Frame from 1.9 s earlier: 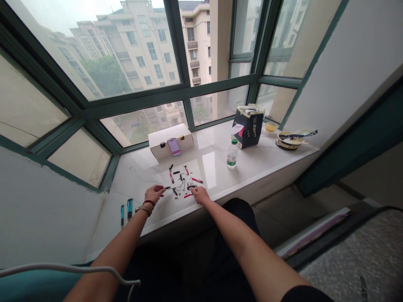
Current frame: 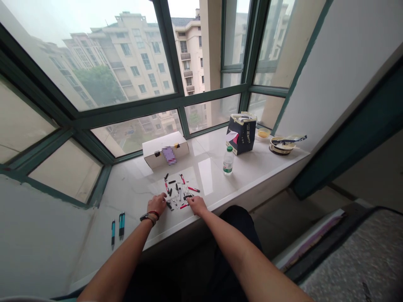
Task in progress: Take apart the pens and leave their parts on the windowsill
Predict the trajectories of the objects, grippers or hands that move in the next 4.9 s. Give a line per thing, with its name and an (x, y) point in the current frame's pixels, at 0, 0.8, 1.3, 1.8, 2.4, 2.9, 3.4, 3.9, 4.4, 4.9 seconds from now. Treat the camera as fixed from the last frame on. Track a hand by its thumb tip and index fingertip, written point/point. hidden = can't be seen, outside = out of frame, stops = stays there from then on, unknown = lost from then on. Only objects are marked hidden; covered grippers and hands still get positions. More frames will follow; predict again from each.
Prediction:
red pen barrel: (184, 206) (184, 206) (184, 206) (184, 206) (184, 206) (182, 206) (183, 207) (184, 203) (165, 198) (167, 199)
left hand: (164, 201)/(166, 197) (155, 190)/(160, 188) (160, 190)/(164, 190) (163, 187)/(165, 187) (169, 188)/(169, 191) (185, 207)/(183, 207) (183, 208)/(182, 213) (180, 204)/(181, 212) (164, 198)/(164, 202) (149, 213)/(149, 210)

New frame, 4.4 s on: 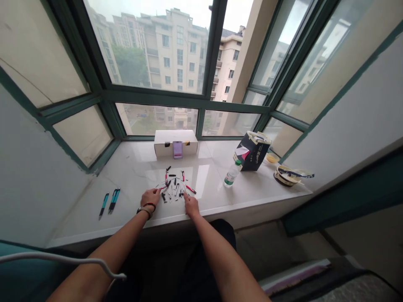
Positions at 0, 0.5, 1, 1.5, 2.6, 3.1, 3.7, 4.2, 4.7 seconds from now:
turquoise pen: (115, 200) (115, 200) (115, 200) (115, 200) (115, 200) (109, 195) (128, 197) (171, 206) (175, 204)
left hand: (161, 188)/(159, 192) (143, 198)/(143, 195) (119, 203)/(112, 204) (127, 198)/(125, 195) (154, 186)/(157, 179) (122, 196)/(119, 195) (130, 200)/(125, 203) (170, 210)/(169, 211) (170, 205)/(172, 205)
right hand: (185, 193)/(184, 206) (186, 193)/(183, 205) (187, 194)/(183, 205) (184, 196)/(184, 207) (180, 204)/(181, 208) (180, 204)/(180, 208) (180, 203)/(181, 208) (185, 194)/(183, 205) (182, 197)/(184, 205)

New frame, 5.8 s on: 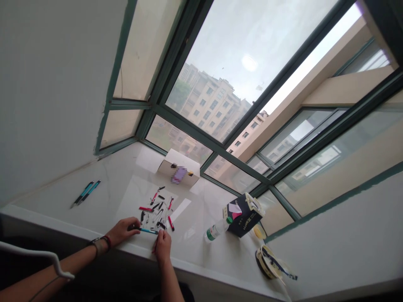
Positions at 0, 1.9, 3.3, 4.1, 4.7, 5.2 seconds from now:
turquoise pen: (147, 230) (147, 230) (149, 229) (149, 228) (148, 228) (149, 222)
left hand: (141, 230)/(140, 228) (142, 223)/(133, 235) (142, 224)/(131, 236) (142, 228)/(140, 228) (141, 222)/(131, 234) (139, 219)/(134, 227)

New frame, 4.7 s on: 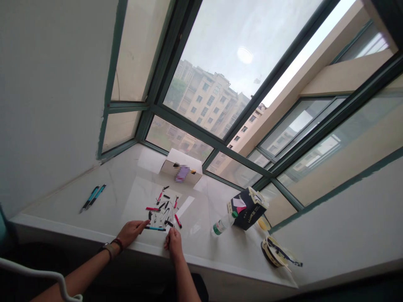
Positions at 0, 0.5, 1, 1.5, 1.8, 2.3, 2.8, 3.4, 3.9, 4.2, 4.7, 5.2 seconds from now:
left hand: (149, 222)/(141, 235) (147, 219)/(142, 228) (149, 223)/(146, 227) (149, 226)/(147, 228) (151, 229)/(148, 229) (149, 229)/(149, 226) (149, 229)/(147, 232) (149, 228)/(148, 224) (149, 229)/(146, 234) (149, 227)/(145, 234) (148, 227)/(142, 236) (148, 227)/(141, 237)

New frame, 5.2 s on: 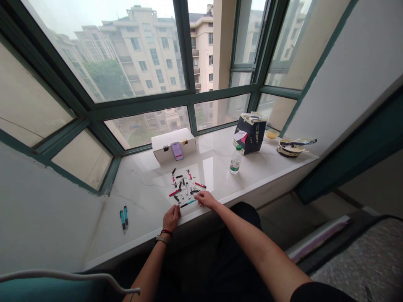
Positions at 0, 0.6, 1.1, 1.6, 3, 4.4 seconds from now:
left hand: (178, 206)/(179, 215) (174, 198)/(173, 199) (179, 198)/(178, 196) (186, 205)/(184, 203) (188, 207)/(186, 205) (184, 201)/(184, 213)

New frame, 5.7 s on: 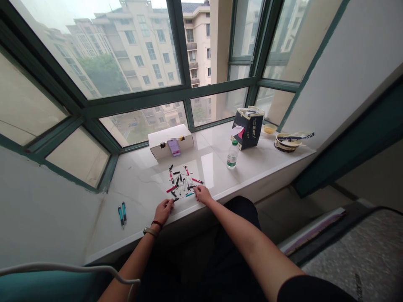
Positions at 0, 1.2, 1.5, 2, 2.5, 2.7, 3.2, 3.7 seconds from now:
turquoise pen: (190, 194) (188, 192) (187, 191) (187, 186) hidden hidden hidden hidden
black pen grip section: (175, 200) (161, 205) stops
left hand: (174, 200)/(174, 204) (161, 206)/(161, 206) stops
right hand: (194, 187)/(196, 193) (193, 189)/(194, 190) (190, 189)/(192, 189) (186, 181)/(186, 181) (187, 183)/(187, 181) (185, 187)/(185, 185) (185, 191)/(185, 191) (185, 189)/(186, 189)

